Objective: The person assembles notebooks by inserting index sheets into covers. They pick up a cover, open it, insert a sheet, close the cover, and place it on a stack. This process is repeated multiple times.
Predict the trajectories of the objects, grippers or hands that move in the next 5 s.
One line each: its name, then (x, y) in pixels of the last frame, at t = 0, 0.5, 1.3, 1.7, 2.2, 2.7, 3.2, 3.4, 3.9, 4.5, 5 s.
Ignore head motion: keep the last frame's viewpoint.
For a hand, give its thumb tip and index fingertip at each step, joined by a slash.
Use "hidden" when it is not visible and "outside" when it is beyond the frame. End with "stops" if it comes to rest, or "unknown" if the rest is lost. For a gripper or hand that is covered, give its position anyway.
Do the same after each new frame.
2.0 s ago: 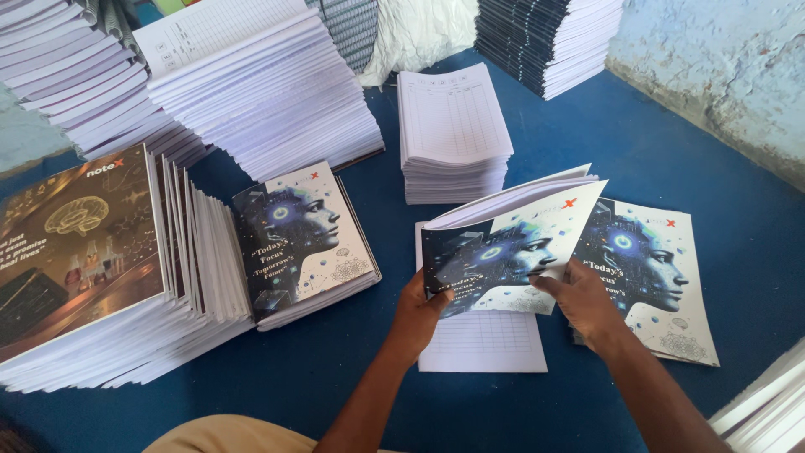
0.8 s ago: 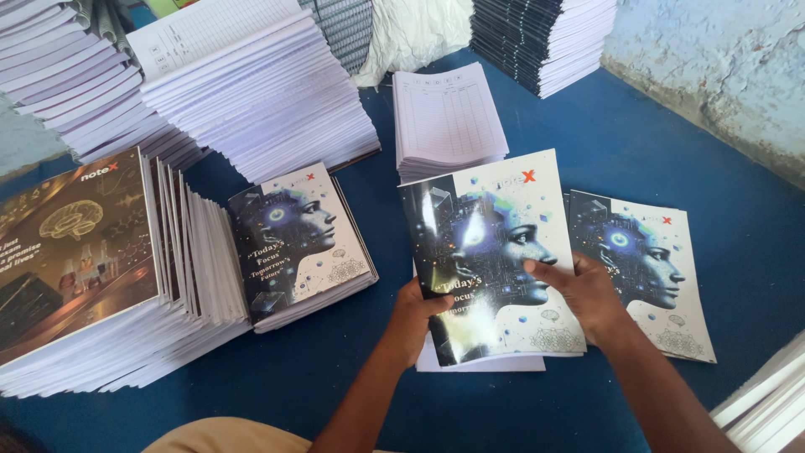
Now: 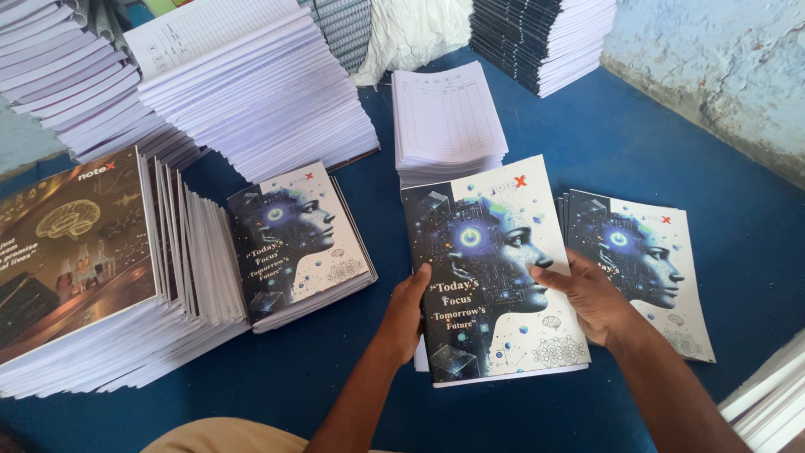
notebook with blue face cover: (493, 271) (493, 271) (521, 239) (512, 237) (446, 206) (327, 185) (286, 211) (291, 221) (296, 233) stops
left hand: (426, 268)/(449, 279) (421, 267)/(444, 280) (476, 300)/(483, 302) (473, 307)/(477, 306) (434, 280)/(441, 282) (345, 252)/(347, 249) (307, 268)/(307, 265) (307, 275)/(306, 273) (303, 284)/(303, 286) (310, 288)/(312, 303) (312, 288)/(319, 303)
right hand: (532, 272)/(529, 260) (532, 270)/(528, 256) (556, 253)/(558, 244) (545, 255)/(546, 244) (520, 261)/(522, 250) (511, 277)/(517, 261) (502, 282)/(514, 266) (501, 284)/(513, 268) (496, 288)/(510, 271) stops

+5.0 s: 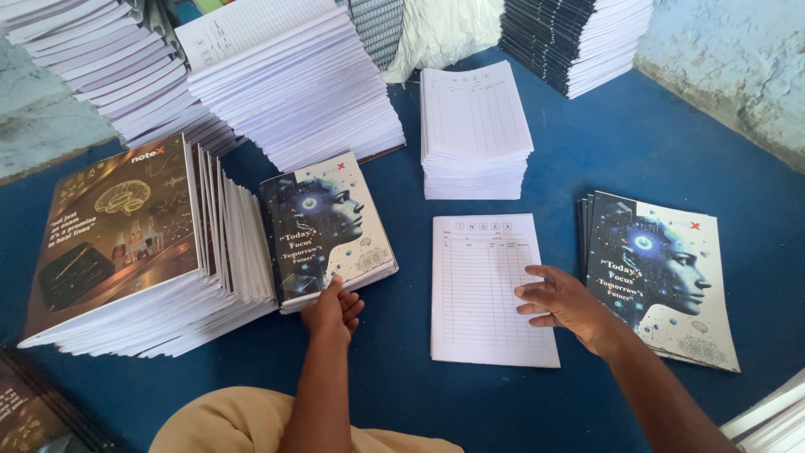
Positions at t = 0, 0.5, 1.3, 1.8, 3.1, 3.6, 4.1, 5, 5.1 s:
folded blue face cover: (659, 279) (659, 279) (659, 279) (669, 277) (615, 272) (579, 274) (563, 278) stops
left hand: (339, 278)/(345, 292) (344, 272)/(373, 298) (458, 288)/(450, 302) (465, 290)/(451, 270) (482, 298)/(470, 281) (492, 307)/(487, 291) (501, 309)/(512, 310) (503, 329)/(494, 294) (502, 329)/(492, 294)
right hand: (515, 289)/(530, 273) (521, 287)/(536, 271) (555, 274)/(574, 258) (564, 292)/(616, 285) (546, 305)/(569, 315) (521, 312)/(542, 315) (501, 321)/(527, 325) (548, 299)/(572, 287) (558, 296)/(584, 284)

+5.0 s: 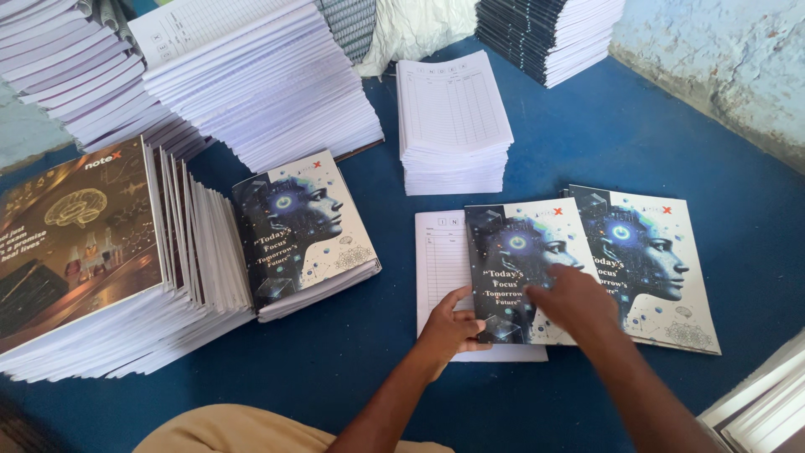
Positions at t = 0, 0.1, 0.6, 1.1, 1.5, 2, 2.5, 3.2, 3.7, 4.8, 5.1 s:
folded blue face cover: (537, 272) (536, 272) (539, 275) (543, 275) (546, 275) (547, 272) (549, 264) (526, 259) (507, 262) (492, 276) (489, 276)
left hand: (482, 324)/(472, 289) (481, 324)/(470, 289) (480, 326)/(468, 291) (486, 327)/(472, 293) (489, 327)/(474, 292) (488, 329)/(472, 287) (484, 326)/(481, 294) (487, 327)/(483, 296) (488, 327)/(485, 296) (482, 327)/(469, 299) (464, 305)/(456, 286)
right hand: (526, 292)/(548, 278) (535, 288)/(561, 274) (548, 288)/(577, 275) (560, 293)/(584, 298) (563, 286)/(597, 278) (584, 265)/(618, 252) (594, 253)/(611, 242) (560, 229)/(545, 241) (534, 247)/(514, 251) (474, 309)/(501, 287) (469, 319)/(498, 289)

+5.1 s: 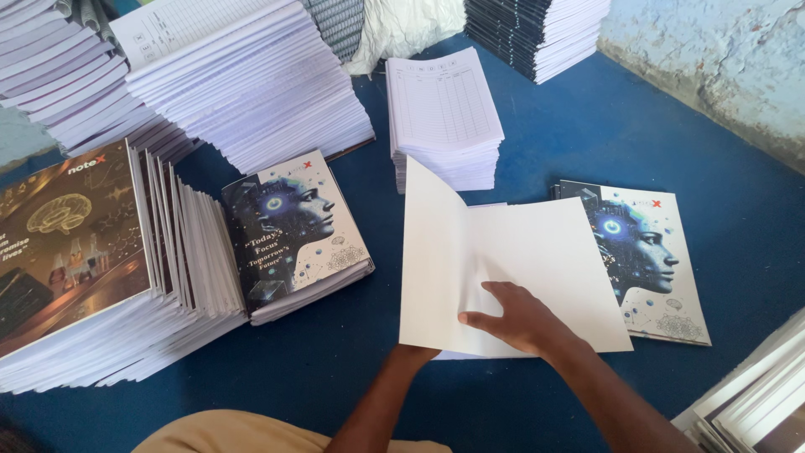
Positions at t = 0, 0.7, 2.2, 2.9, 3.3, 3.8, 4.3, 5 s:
folded blue face cover: (481, 276) (478, 277) (469, 280) stops
left hand: (457, 305)/(448, 286) (378, 250)/(395, 249) (405, 307)/(382, 273) (416, 294)/(389, 271) (404, 233)/(392, 236) (403, 179)/(400, 184) (389, 139)/(383, 145) (398, 146)/(392, 145)
right hand: (461, 320)/(490, 289) (458, 332)/(488, 292) (466, 341)/(474, 298) stops

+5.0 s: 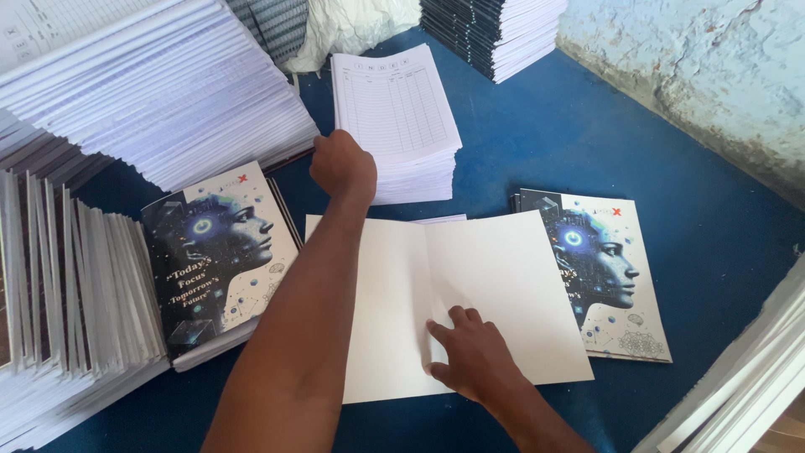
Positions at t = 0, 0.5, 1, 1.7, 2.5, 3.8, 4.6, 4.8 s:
folded blue face cover: (431, 305) (432, 305) (432, 304) (433, 311) (432, 310) (434, 325) (425, 320) (425, 320)
bundle of white index sheets: (395, 104) (399, 107) (403, 110) (406, 138) (407, 146) (467, 242) (500, 251) (506, 249)
left hand: (354, 154)/(347, 153) (360, 163)/(358, 163) (369, 168)/(353, 162) (392, 197)/(388, 201) (402, 191)/(401, 181) (433, 313)/(436, 298) (458, 325)/(463, 305) (459, 326)/(467, 305)
right hand: (432, 374)/(432, 324) (432, 375)/(433, 326) (433, 372)/(434, 325) (435, 375)/(433, 327) (433, 375)/(433, 326) (440, 353)/(442, 311) (506, 286)/(512, 267) (543, 256)/(532, 260)

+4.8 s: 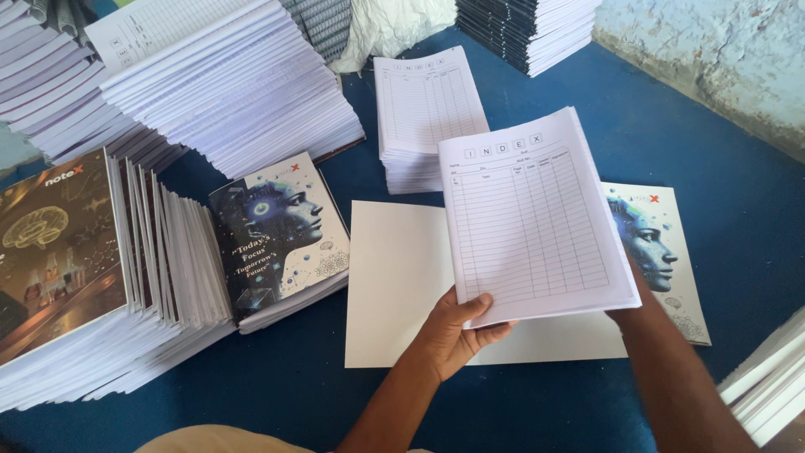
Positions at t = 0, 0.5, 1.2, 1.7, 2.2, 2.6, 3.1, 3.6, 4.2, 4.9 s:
folded blue face cover: (455, 286) (455, 286) (455, 286) (455, 286) (462, 285) (468, 281) (466, 280) (465, 279) (465, 276) (461, 268)
bundle of white index sheets: (536, 216) (546, 223) (554, 234) (558, 248) (545, 259) (537, 262) (533, 264) stops
left hand: (492, 293)/(500, 278) (500, 301)/(506, 287) (509, 308)/(512, 293) (463, 294)/(463, 290) (376, 276)/(338, 265) (368, 270)/(342, 255) (380, 255)/(378, 242) (396, 238)/(413, 248) (437, 263)/(453, 258) (448, 267)/(463, 271)
right hand: (576, 236)/(566, 241) (633, 199)/(595, 220) (591, 251)/(596, 238) (585, 252)/(592, 236) (563, 262)/(566, 251) (556, 265)/(558, 249) (550, 271)/(551, 255) stops

